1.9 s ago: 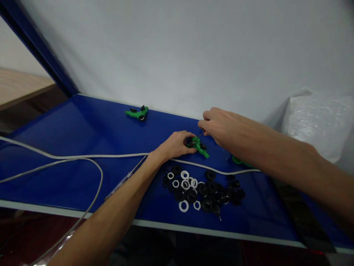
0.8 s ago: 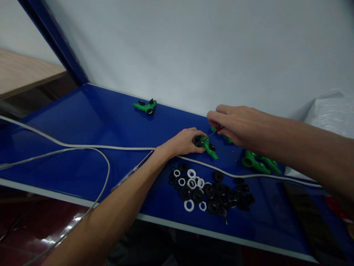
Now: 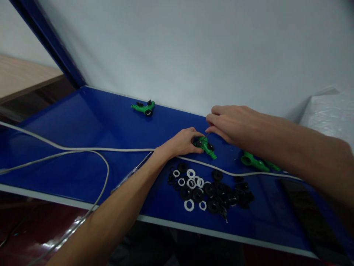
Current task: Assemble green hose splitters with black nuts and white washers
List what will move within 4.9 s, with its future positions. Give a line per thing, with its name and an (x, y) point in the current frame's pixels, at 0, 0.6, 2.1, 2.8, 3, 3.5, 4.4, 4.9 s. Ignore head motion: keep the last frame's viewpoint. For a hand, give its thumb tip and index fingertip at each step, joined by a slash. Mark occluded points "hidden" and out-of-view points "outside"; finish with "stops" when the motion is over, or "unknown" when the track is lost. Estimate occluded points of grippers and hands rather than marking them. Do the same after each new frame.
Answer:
right hand: (212, 129)/(211, 129) (213, 128)/(207, 129) (218, 131)/(209, 135) (218, 132)/(207, 135) (217, 131)/(215, 136) (216, 131)/(215, 135) (216, 131)/(208, 137) (216, 130)/(211, 134)

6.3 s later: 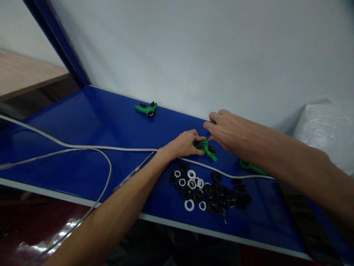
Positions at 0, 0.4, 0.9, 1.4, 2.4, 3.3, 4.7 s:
screwdriver with red and green handle: (211, 137) (211, 136) (212, 137) (212, 137) (213, 136) (244, 153) (250, 186)
left hand: (204, 153)/(205, 146) (204, 154)/(204, 147) (204, 153)/(203, 147) (204, 154)/(202, 148) (204, 153)/(207, 144) (205, 152)/(208, 140) (211, 148)/(208, 142)
right hand: (217, 132)/(213, 138) (216, 134)/(209, 137) (217, 133)/(210, 138) (217, 135)/(208, 139) (214, 137)/(210, 137) (238, 155)/(239, 164) (242, 160)/(245, 167)

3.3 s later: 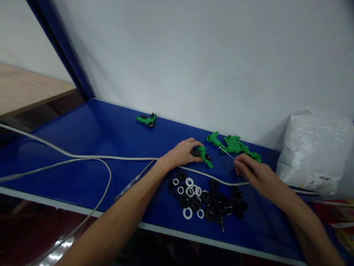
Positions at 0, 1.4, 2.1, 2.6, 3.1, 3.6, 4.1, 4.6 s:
green hose splitter with black knobs: (202, 154) (205, 152) (210, 152) (215, 151) (218, 153) (217, 155) (225, 147) (221, 146)
screwdriver with red and green handle: (237, 160) (245, 192) hidden hidden hidden hidden hidden hidden
small black O-ring: hidden hidden hidden hidden hidden (174, 183) (212, 135) (213, 134)
left hand: (202, 160)/(204, 148) (206, 156)/(204, 151) (204, 133)/(201, 139) (181, 180)/(179, 176) (187, 181)/(185, 172) (175, 178)/(171, 177) (218, 132)/(211, 134) (216, 132)/(215, 132)
right hand: (232, 163)/(234, 171) (236, 167)/(239, 174) (210, 148)/(208, 144) (216, 145)/(217, 148) (216, 146)/(219, 149) (219, 147)/(219, 150) (232, 140)/(221, 137) (231, 137)/(221, 137)

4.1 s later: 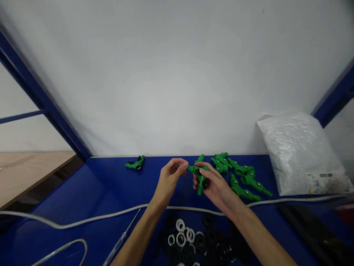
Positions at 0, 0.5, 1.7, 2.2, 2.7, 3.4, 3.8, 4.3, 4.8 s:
green hose splitter with black knobs: (200, 176) (198, 175) (201, 184) (201, 182) (200, 183) (200, 184) (200, 182) (196, 181) (196, 181)
small black O-ring: (186, 167) (189, 165) (195, 171) (194, 171) (194, 172) (194, 174) (194, 174) hidden hidden
left hand: (189, 163)/(187, 165) (189, 163)/(193, 161) (196, 170)/(199, 171) (196, 171)/(199, 172) (194, 171)/(198, 173) (194, 171)/(197, 173) (194, 171)/(197, 174) (187, 163)/(189, 164) (156, 252)/(156, 244)
right hand: (200, 168)/(197, 165) (202, 165)/(198, 164) (196, 169)/(192, 170) (195, 168)/(192, 171) (195, 169)/(191, 173) (195, 171)/(191, 173) (194, 174)/(193, 173) (190, 179)/(192, 171) (194, 172)/(196, 177)

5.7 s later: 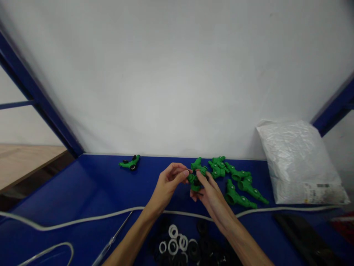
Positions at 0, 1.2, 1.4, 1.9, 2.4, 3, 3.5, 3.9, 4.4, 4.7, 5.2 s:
green hose splitter with black knobs: (196, 180) (191, 183) (191, 186) (192, 185) (193, 185) (191, 184) (191, 186) (191, 183) (191, 176) (189, 178) (186, 182)
small black O-ring: (189, 172) (187, 174) (188, 175) (190, 178) (189, 179) (188, 181) (188, 183) hidden hidden hidden hidden
left hand: (191, 172)/(187, 171) (187, 174)/(193, 176) (192, 178)/(194, 177) (191, 180)/(195, 177) (190, 181)/(195, 178) (188, 181)/(192, 181) (189, 181)/(191, 183) (189, 178)/(194, 178) (184, 173)/(184, 168) (179, 169)/(182, 165) (178, 168)/(182, 168)
right hand: (196, 170)/(196, 172) (191, 176)/(182, 176) (189, 177)/(184, 177) (190, 176)/(185, 178) (191, 177)/(185, 179) (190, 178)/(186, 182) (190, 179)/(185, 181) (190, 177)/(187, 180) (191, 175)/(198, 161) (185, 186)/(188, 175) (185, 183)/(184, 178)

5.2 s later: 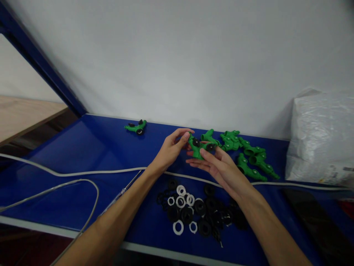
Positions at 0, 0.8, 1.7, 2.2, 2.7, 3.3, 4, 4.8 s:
green hose splitter with black knobs: (199, 149) (200, 156) (210, 154) (209, 152) (214, 150) (211, 147) (210, 149) (206, 148)
white washer: (181, 190) (181, 190) (186, 190) (193, 184) (205, 140) (201, 143) (205, 147) (203, 145)
left hand: (193, 134)/(195, 134) (196, 141)/(197, 142) (183, 192)/(185, 189) (193, 186)/(193, 184) (206, 140)/(203, 139) (202, 140)/(203, 139) (205, 145)/(199, 145) (203, 146)/(199, 145)
right hand: (200, 149)/(197, 145) (201, 155)/(197, 156) (207, 150)/(204, 153) (208, 151)/(204, 152) (220, 138)/(208, 146) (217, 137)/(207, 145) (217, 139)/(206, 146) (205, 145)/(197, 148)

